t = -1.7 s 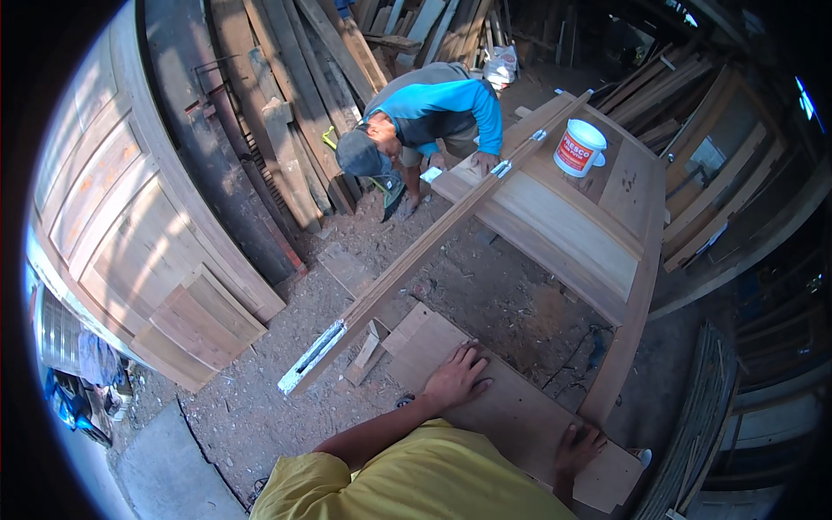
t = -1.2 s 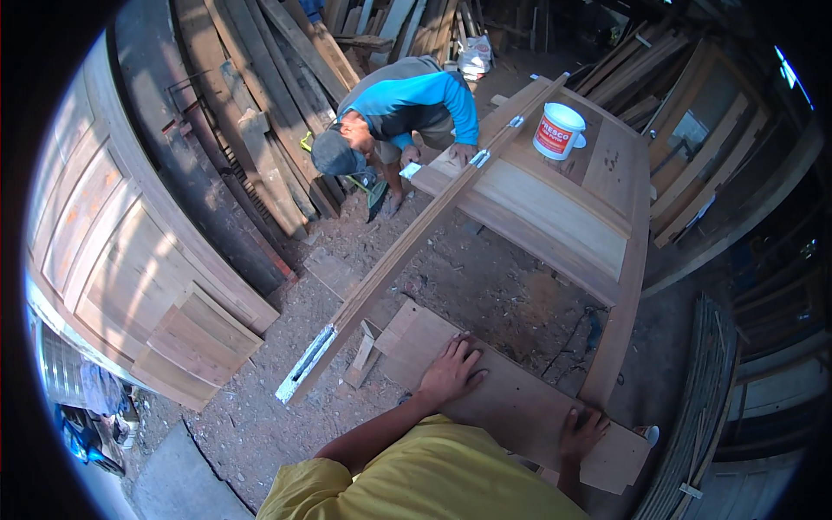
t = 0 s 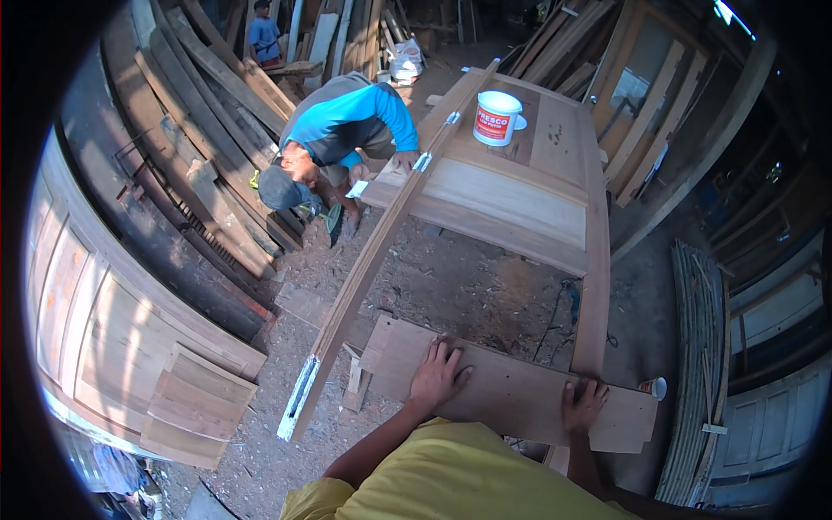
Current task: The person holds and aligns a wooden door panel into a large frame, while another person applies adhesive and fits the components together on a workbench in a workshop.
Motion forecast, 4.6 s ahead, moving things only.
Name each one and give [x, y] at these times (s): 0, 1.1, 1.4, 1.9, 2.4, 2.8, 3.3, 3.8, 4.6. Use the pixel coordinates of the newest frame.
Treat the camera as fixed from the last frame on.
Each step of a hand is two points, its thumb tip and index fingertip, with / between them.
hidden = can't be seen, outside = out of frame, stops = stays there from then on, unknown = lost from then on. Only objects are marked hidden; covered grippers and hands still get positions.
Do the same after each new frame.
wide wooden board with tenon ends: [510, 393] [503, 390] [506, 394] [498, 355] [500, 253] [499, 233] stops
left hand: [471, 370]/[457, 349] [389, 401]/[389, 413] [398, 401]/[405, 404] [403, 355]/[405, 347] [399, 241]/[402, 242] [408, 217]/[410, 225] [407, 225]/[416, 238] [425, 321]/[419, 306] [421, 351]/[418, 327]
right hand: [569, 386]/[587, 382] [603, 388]/[627, 387] [645, 431]/[645, 446] [644, 429]/[639, 407] [642, 327]/[633, 324] [624, 313]/[619, 320] [624, 319]/[620, 324] [606, 326]/[621, 331] [492, 359]/[508, 345]

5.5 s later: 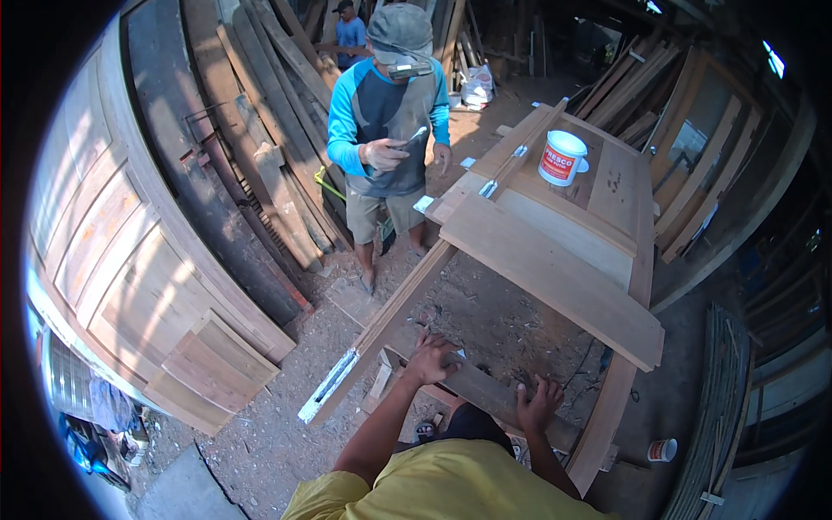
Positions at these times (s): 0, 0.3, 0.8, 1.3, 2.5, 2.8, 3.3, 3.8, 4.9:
left hand: [456, 368]/[457, 348] [458, 367]/[459, 348] [472, 256]/[459, 238] [474, 353]/[472, 332] [466, 355]/[462, 345] [466, 358]/[457, 350] [471, 354]/[460, 346] [470, 356]/[459, 350] [457, 346]/[444, 346]
right hand: [521, 387]/[539, 377] [522, 386]/[540, 378] [520, 386]/[539, 375] [520, 389]/[538, 377] [541, 401]/[556, 393] [609, 432]/[622, 430] [599, 420]/[616, 415] [597, 424]/[615, 418] [597, 422]/[609, 422]

